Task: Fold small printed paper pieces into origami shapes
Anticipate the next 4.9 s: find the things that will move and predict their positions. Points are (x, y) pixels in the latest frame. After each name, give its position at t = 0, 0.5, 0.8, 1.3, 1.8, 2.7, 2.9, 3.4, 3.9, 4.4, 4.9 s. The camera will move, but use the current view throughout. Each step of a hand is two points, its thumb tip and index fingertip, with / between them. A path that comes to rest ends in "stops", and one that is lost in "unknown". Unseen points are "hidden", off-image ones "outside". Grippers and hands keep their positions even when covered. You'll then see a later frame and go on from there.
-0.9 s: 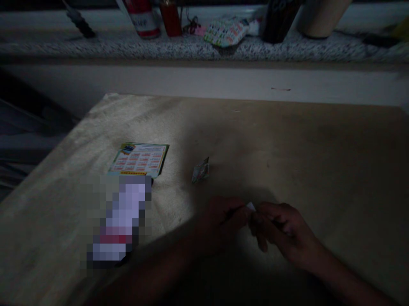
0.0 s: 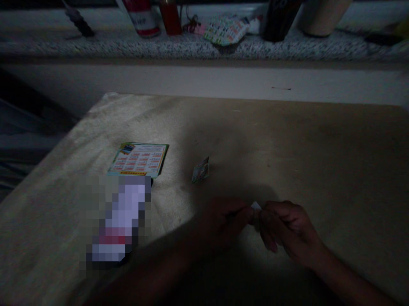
left hand: (256, 212)/(251, 230) (257, 212)/(255, 222) (257, 213)/(258, 221) (259, 213)/(259, 213) (260, 216)/(255, 214) (255, 210)/(250, 218) (253, 206)/(254, 214) (252, 206)/(245, 218) (248, 200)/(246, 207) (249, 211)/(248, 205) (254, 211)/(249, 204)
right hand: (261, 213)/(265, 239) (259, 216)/(268, 245) (259, 216)/(267, 243) (260, 215)/(261, 240) (258, 217)/(261, 241) (256, 222)/(263, 247) (258, 220)/(265, 243) (257, 222)/(261, 240) (254, 219)/(255, 228) (260, 214)/(257, 227) (260, 211)/(261, 224)

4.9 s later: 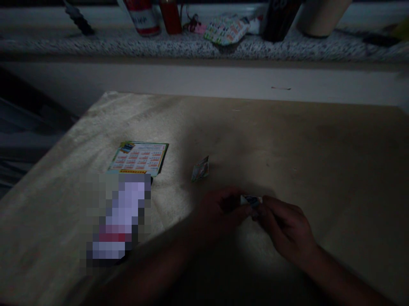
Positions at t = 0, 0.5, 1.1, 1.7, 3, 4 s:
small folded printed paper: (252, 204) (250, 207) (249, 207) (248, 215) stops
left hand: (253, 209)/(248, 203) (258, 219)/(253, 230) (255, 218)/(253, 229) (251, 205)/(252, 230) (249, 200)/(245, 216) (247, 201)/(241, 215)
right hand: (258, 210)/(259, 223) (257, 213)/(256, 228) (254, 210)/(256, 230) (249, 216)/(249, 234) (249, 219)/(243, 232) (253, 221)/(247, 225)

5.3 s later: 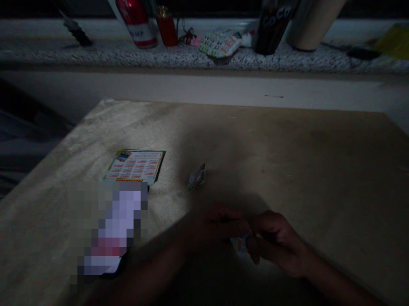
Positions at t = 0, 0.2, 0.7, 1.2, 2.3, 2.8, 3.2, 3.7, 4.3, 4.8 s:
small folded printed paper: (241, 243) (246, 234) (250, 216) (247, 205) (245, 232) (244, 218) (246, 206) (256, 197) (268, 206) (265, 206)
left hand: (254, 227)/(244, 245) (255, 221)/(246, 239) (249, 209)/(244, 228) (249, 210)/(248, 223) (247, 220)/(241, 237) (239, 204)/(235, 218) (233, 196)/(237, 208) (235, 201)/(239, 203) (256, 231)/(261, 232) (251, 221)/(249, 213)
right hand: (246, 244)/(251, 257) (250, 232)/(251, 245) (250, 221)/(248, 233) (252, 210)/(251, 227) (246, 223)/(251, 239) (249, 211)/(253, 229) (258, 201)/(257, 217) (272, 192)/(263, 201) (277, 191)/(272, 203) (277, 191)/(273, 202)

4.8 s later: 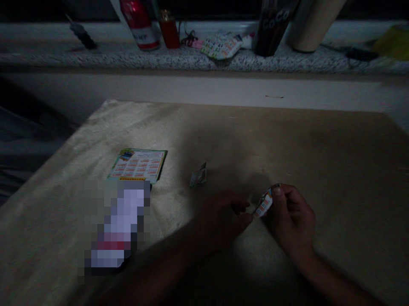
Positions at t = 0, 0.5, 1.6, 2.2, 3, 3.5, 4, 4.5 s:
small folded printed paper: (265, 203) (253, 213) (246, 200) (244, 207) (243, 207) (244, 208) (245, 212) (240, 222)
left hand: (251, 218)/(249, 210) (254, 213)/(247, 216) (244, 204)/(244, 208) (247, 207)/(245, 210) (246, 206)/(244, 210) (247, 210)/(245, 215) (245, 209)/(243, 210) (242, 204)/(241, 208)
right hand: (276, 188)/(272, 199) (256, 204)/(254, 205) (247, 206)/(248, 216) (249, 207)/(251, 219) (249, 207)/(249, 215) (250, 208)/(251, 213) (249, 209)/(250, 216) (246, 212)/(247, 220)

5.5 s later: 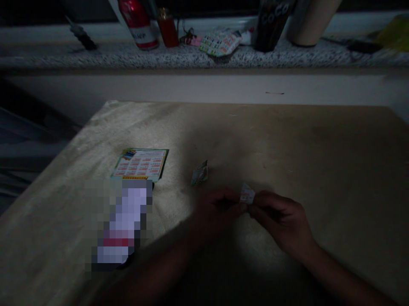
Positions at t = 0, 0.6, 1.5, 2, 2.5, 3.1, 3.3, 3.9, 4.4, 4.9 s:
small folded printed paper: (246, 197) (244, 207) (248, 234) (250, 244) (249, 257) (242, 257) (241, 258) (245, 249) (247, 230) (250, 220)
left hand: (248, 206)/(244, 205) (250, 208)/(246, 211) (257, 227)/(251, 239) (260, 238)/(253, 249) (261, 247)/(254, 266) (262, 253)/(256, 262) (258, 249)/(257, 258) (261, 239)/(259, 255) (256, 220)/(261, 239) (251, 213)/(251, 232)
right hand: (249, 210)/(248, 212) (248, 212)/(250, 220) (249, 233)/(257, 246) (257, 232)/(267, 257) (258, 242)/(266, 267) (254, 240)/(266, 261) (256, 240)/(257, 259) (255, 217)/(260, 248) (263, 205)/(265, 234) (255, 221)/(253, 239)

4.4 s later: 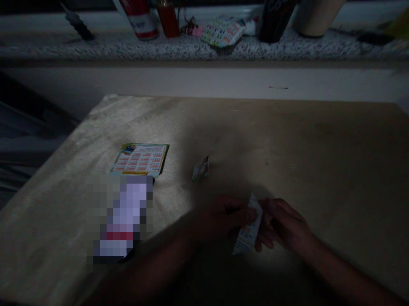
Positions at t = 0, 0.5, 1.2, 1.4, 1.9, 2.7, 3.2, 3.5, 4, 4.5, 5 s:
small folded printed paper: (249, 226) (252, 216) (246, 204) (247, 200) (241, 196) (244, 193) (245, 203) (243, 204) (247, 205) (253, 201) (253, 202)
left hand: (258, 215)/(263, 235) (253, 209)/(252, 228) (248, 201)/(248, 218) (250, 203)/(252, 220) (243, 195)/(241, 212) (247, 196)/(248, 208) (243, 207)/(239, 212) (242, 202)/(240, 210) (245, 200)/(246, 206) (249, 201)/(253, 198) (253, 206)/(257, 201)
right hand: (266, 201)/(267, 230) (258, 216)/(255, 235) (246, 222)/(250, 236) (249, 216)/(251, 236) (241, 213)/(243, 230) (251, 207)/(244, 199) (251, 204)/(249, 208) (249, 204)/(246, 207) (252, 201)/(251, 207) (251, 200)/(257, 210) (252, 201)/(264, 216)

